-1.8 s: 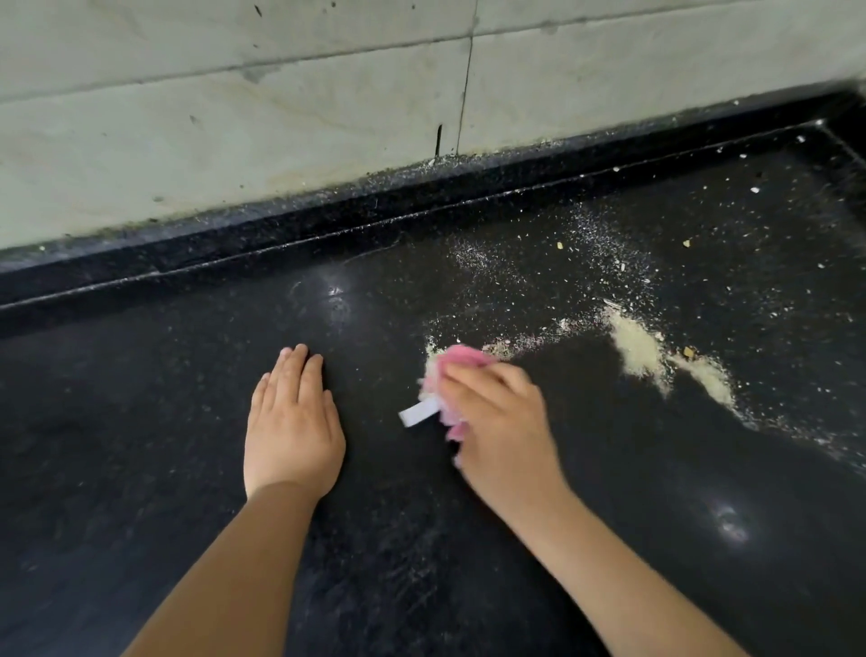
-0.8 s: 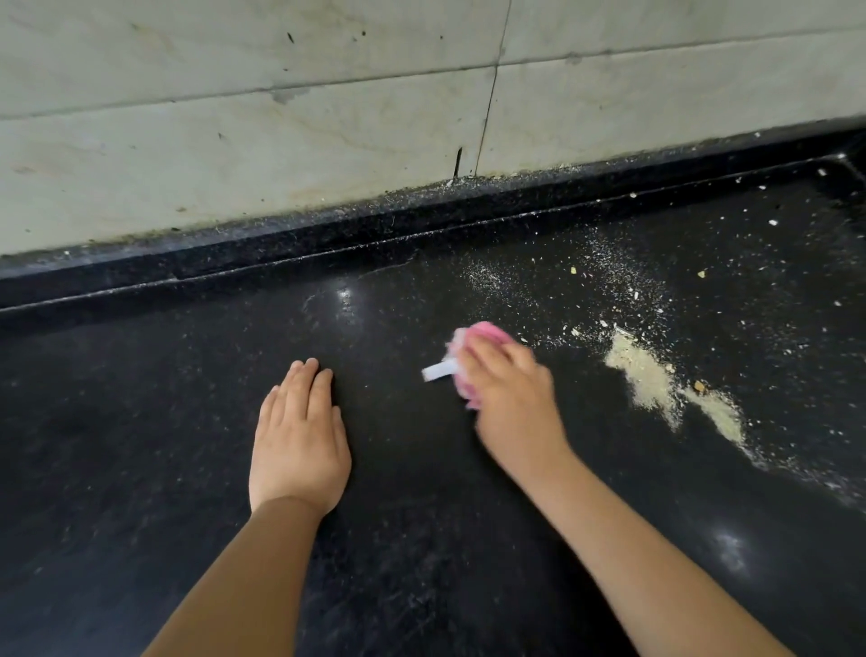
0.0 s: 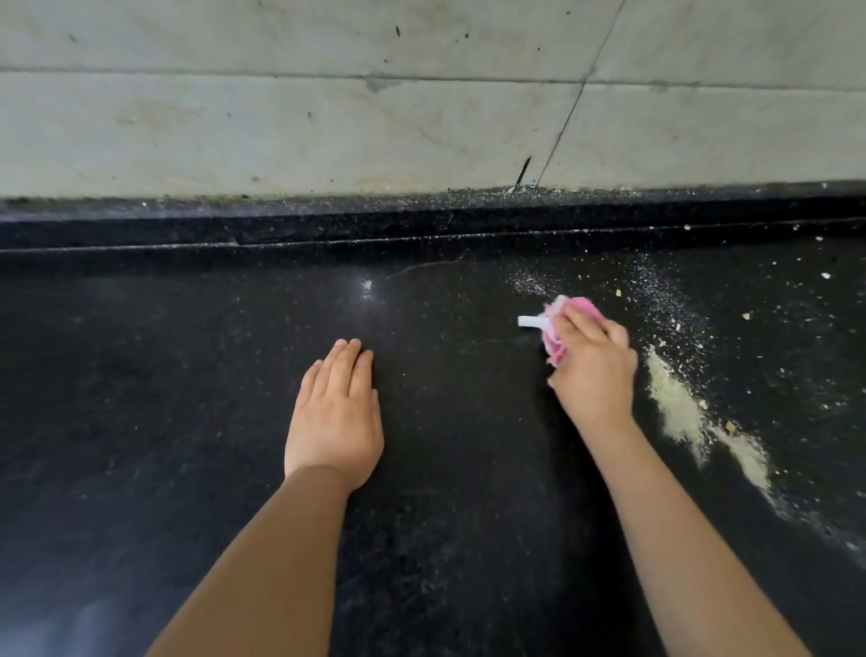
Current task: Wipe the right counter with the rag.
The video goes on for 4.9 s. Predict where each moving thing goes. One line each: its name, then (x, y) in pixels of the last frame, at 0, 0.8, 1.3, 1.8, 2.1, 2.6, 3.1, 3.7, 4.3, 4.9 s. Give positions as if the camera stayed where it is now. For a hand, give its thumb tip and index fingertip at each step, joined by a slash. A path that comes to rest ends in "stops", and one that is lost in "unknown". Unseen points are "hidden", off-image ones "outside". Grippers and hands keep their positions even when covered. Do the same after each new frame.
pink rag with white tag: (567, 326) (530, 378) (607, 373) (448, 371) (634, 374) (632, 382) (541, 297) (496, 272) (451, 266) (525, 255)
left hand: (367, 382)/(358, 342) (362, 378)/(357, 336) (359, 388)/(356, 334) (356, 386)/(350, 333) (356, 385)/(352, 335) (367, 373)/(357, 336) (429, 321)/(393, 280) (439, 323)/(391, 287) (439, 325)/(388, 298) (427, 329)/(387, 298)
right hand: (559, 358)/(553, 307) (524, 432)/(514, 363) (597, 421)/(590, 362) (453, 400)/(426, 364) (627, 416)/(620, 358) (631, 441)/(622, 368) (572, 347)/(533, 284) (504, 284)/(497, 300) (459, 287)/(440, 294) (534, 284)/(520, 281)

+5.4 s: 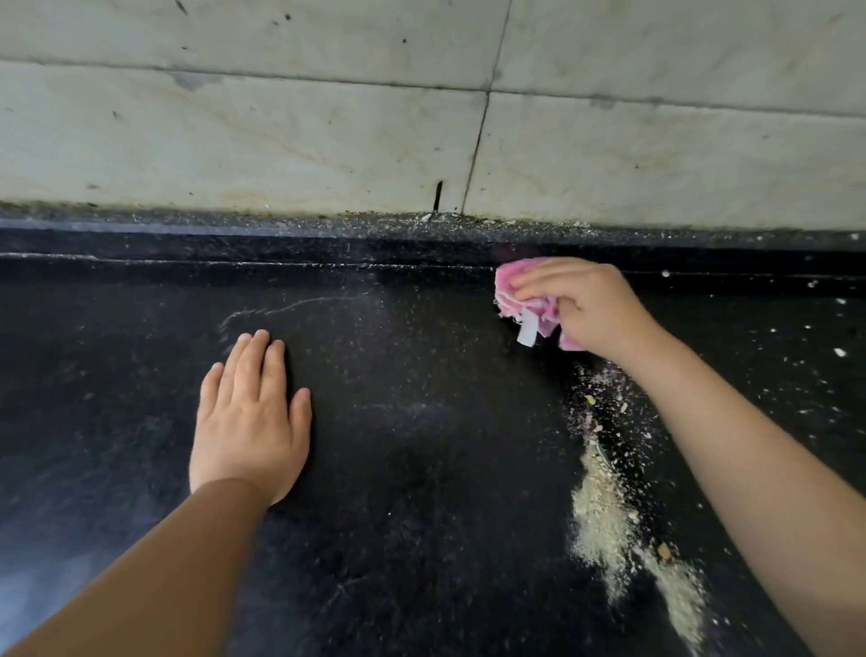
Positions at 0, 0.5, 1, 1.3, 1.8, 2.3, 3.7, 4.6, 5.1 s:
pink rag with white tag: (533, 298) (513, 393) (552, 503) (417, 437) (554, 491) (464, 498) (481, 443) (645, 320) (627, 327)
left hand: (306, 385)/(271, 340) (301, 379)/(271, 332) (302, 378)/(270, 329) (301, 377)/(269, 328) (301, 381)/(271, 332) (301, 380)/(272, 329) (302, 379)/(274, 329) (425, 344)/(397, 296) (424, 342)/(397, 299)
right hand: (557, 302)/(514, 289) (507, 366)/(463, 382) (548, 486)/(535, 524) (439, 424)/(417, 458) (544, 479)/(538, 525) (454, 494)/(440, 527) (469, 464)/(454, 416) (635, 288)/(616, 277) (612, 303)/(593, 275)

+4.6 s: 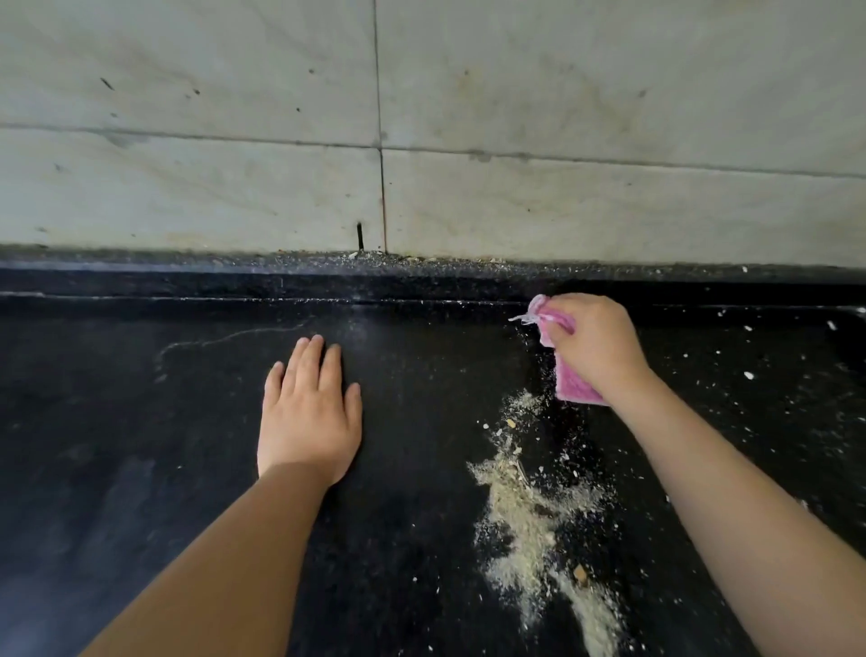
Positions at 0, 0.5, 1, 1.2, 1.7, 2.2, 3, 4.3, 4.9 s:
pink rag with white tag: (563, 348) (541, 354) (478, 349) (454, 340) (481, 386) (479, 394) (436, 337) (605, 370) (784, 362)
left hand: (351, 372)/(329, 328) (351, 370)/(329, 331) (355, 375)/(329, 347) (355, 375)/(331, 336) (353, 376)/(331, 329) (353, 378)/(328, 341) (352, 376)/(329, 339) (350, 380)/(328, 341) (507, 364)/(511, 325)
right hand: (550, 319)/(536, 310) (526, 331)/(509, 307) (463, 320)/(442, 319) (451, 331)/(436, 345) (454, 350)/(440, 366) (459, 390)/(432, 384) (449, 347)/(430, 339) (627, 371)/(596, 355) (785, 372)/(779, 355)

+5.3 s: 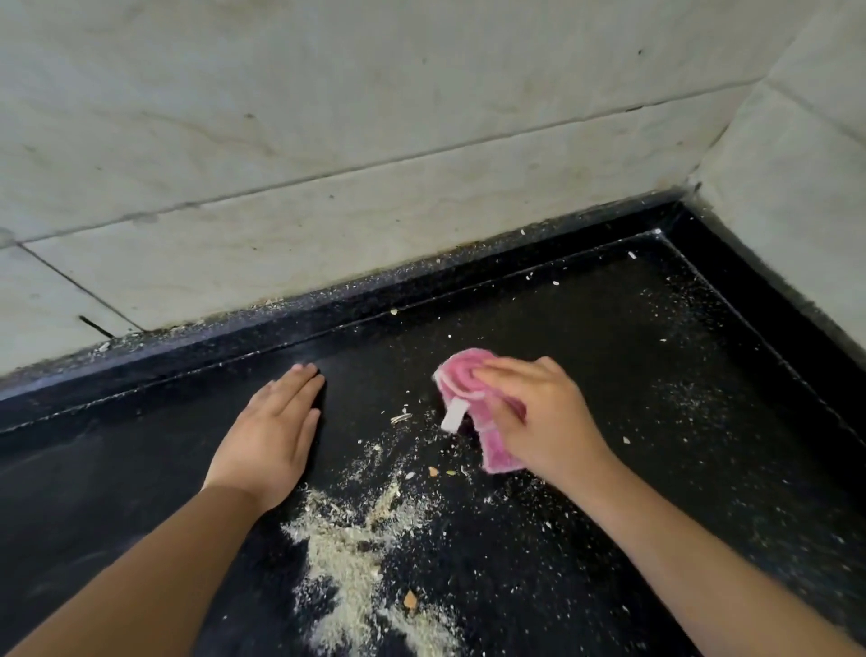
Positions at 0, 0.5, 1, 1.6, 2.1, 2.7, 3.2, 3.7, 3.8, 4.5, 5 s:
pink rag with white tag: (479, 401) (499, 329) (487, 305) (412, 348) (386, 343) (381, 337) (384, 329) (364, 363) (387, 339) (365, 350) (375, 369)
left hand: (320, 399)/(320, 361) (315, 405)/(314, 382) (313, 405)/(312, 388) (313, 389)/(315, 385) (313, 387)/(317, 384) (311, 387)/(317, 385) (310, 386)/(314, 389) (314, 397)/(316, 387) (312, 390)/(317, 388) (297, 403)/(300, 413) (168, 452)/(185, 450)
right hand: (487, 395)/(468, 360) (507, 341)/(483, 320) (493, 305)/(487, 292) (418, 350)/(406, 339) (391, 343)/(380, 338) (386, 337)/(384, 321) (396, 324)/(390, 307) (373, 351)/(350, 343) (397, 329)/(383, 318) (370, 361)/(358, 348) (356, 332)/(349, 340)

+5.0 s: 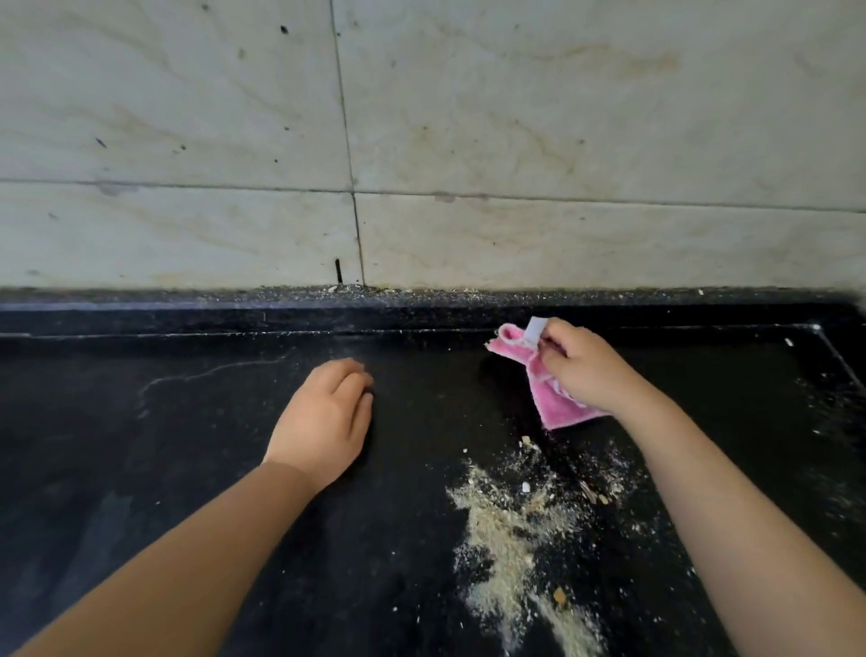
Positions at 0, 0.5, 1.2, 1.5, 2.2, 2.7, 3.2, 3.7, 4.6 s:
pink rag with white tag: (544, 375) (445, 358) (490, 417) (693, 442) (842, 419) (767, 425) (774, 427) (782, 341) (750, 416)
left hand: (368, 393)/(361, 395) (341, 400)/(334, 390) (338, 406)/(329, 397) (364, 443)/(376, 412) (667, 372)/(679, 335) (691, 380)/(667, 346) stops
right hand: (537, 338)/(524, 343) (457, 349)/(436, 346) (497, 400)/(487, 415) (694, 417)/(674, 418) (833, 425)/(835, 408) (780, 441)/(764, 402) (788, 433)/(761, 413) (767, 350)/(787, 333) (761, 412)/(723, 386)

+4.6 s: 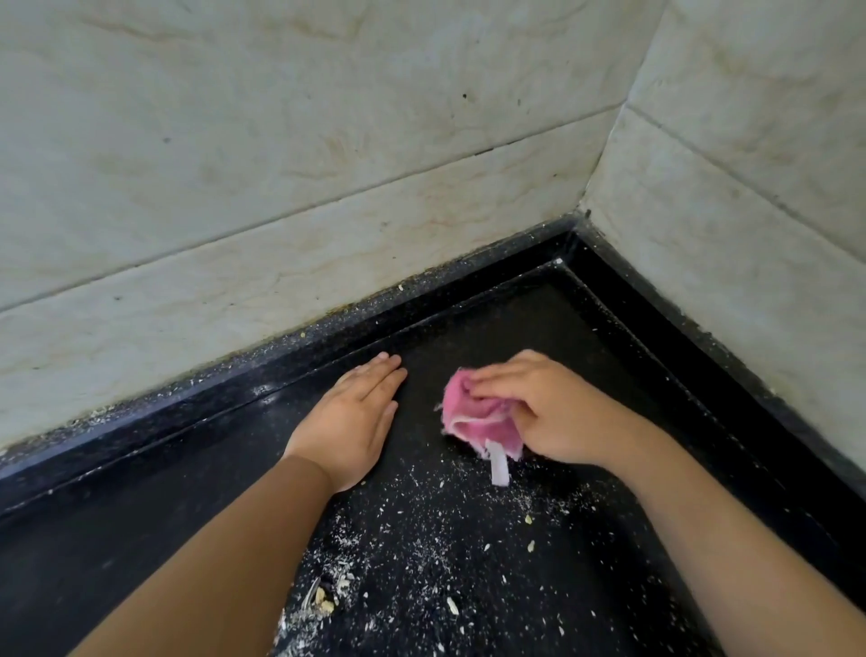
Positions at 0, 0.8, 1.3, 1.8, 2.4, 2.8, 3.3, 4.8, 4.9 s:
pink rag with white tag: (482, 415) (584, 377) (597, 480) (664, 622) outside outside outside outside outside
left hand: (403, 398)/(407, 348) (402, 393)/(409, 348) (414, 388)/(414, 342) (563, 437)/(565, 393) (582, 447)/(567, 403) (705, 565)/(684, 510) outside/(520, 620) outside outside
right hand: (487, 407)/(452, 388) (595, 401)/(578, 351) (620, 504)/(603, 441) (678, 656)/(661, 589) outside/(710, 635) outside outside outside outside

